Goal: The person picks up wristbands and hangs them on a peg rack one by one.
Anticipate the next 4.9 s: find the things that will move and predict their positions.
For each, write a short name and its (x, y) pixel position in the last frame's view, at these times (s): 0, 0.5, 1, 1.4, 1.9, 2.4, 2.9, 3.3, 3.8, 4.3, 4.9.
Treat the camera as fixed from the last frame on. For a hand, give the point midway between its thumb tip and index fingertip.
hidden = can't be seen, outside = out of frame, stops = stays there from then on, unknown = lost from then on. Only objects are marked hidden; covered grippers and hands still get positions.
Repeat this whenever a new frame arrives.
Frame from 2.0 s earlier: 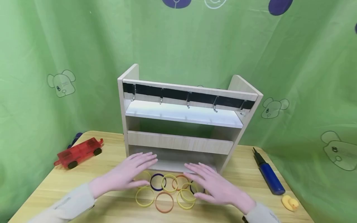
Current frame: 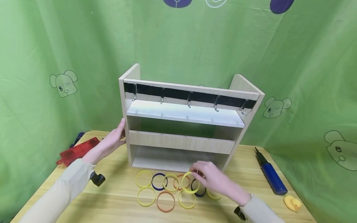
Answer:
yellow wristband: (191, 183) (181, 155) (162, 124) (143, 110) (137, 109) stops
yellow wristband: (214, 192) (214, 192) (214, 192) (214, 192) (214, 192) (214, 192) (214, 192) (214, 192) (214, 192) (214, 191) (208, 182)
right hand: (199, 172) (190, 146) (173, 114) (154, 98) (148, 98) (148, 102) (171, 138) (197, 165) (220, 178) (223, 182) (218, 170)

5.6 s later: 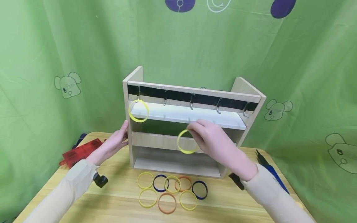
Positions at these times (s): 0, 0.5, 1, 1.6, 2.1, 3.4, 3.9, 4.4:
yellow wristband: (188, 141) (169, 112) (167, 113) stops
blue wristband: (200, 190) (200, 190) (200, 190) (200, 190) (200, 190) (200, 189) (202, 182) (201, 155)
right hand: (197, 132) (180, 101) (176, 104) (189, 132) (209, 173) (213, 180) (214, 172) (212, 145)

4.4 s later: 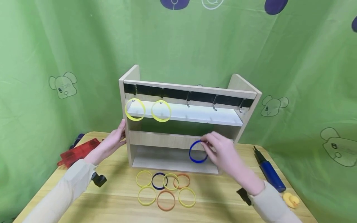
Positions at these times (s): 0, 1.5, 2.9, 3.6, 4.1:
blue wristband: (199, 152) (187, 115) stops
yellow wristband: (187, 197) (187, 197) (187, 198) (198, 182) (208, 145)
right hand: (209, 142) (203, 125) (199, 189) (207, 170) (217, 135)

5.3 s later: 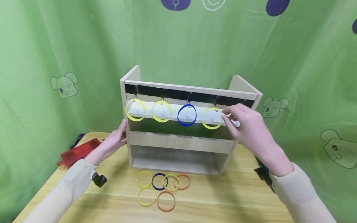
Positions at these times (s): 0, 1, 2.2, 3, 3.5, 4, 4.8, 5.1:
orange wristband: (182, 181) (182, 181) (193, 183) (218, 142) (240, 117) (237, 122) stops
right hand: (231, 117) (199, 177) (203, 170) (231, 132) (256, 108) (252, 114) (238, 132) (204, 162)

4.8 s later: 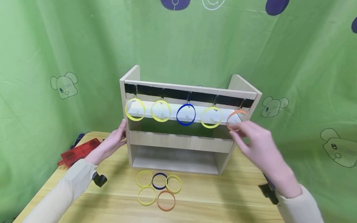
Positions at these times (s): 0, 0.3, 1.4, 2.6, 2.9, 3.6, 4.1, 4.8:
yellow wristband: (173, 184) (173, 184) (175, 184) (164, 153) (147, 129) (134, 107) stops
right hand: (238, 132) (205, 162) (189, 177) (174, 144) (159, 120) (147, 97) (151, 102) (179, 171)

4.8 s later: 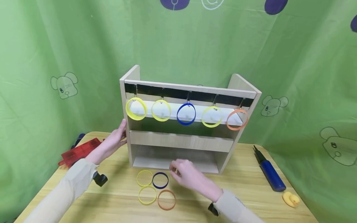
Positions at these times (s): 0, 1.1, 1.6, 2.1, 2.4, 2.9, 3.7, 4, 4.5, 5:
orange wristband: (167, 199) (168, 201) (165, 169) (163, 118) (162, 111) stops
blue wristband: (160, 180) (160, 180) (160, 180) (160, 180) (160, 180) (160, 180) (160, 180) (159, 181) (162, 182) (174, 171)
right hand: (179, 170) (178, 189) (175, 159) (174, 108) (173, 100) (175, 105) (175, 174) (175, 176) (177, 175) (184, 160)

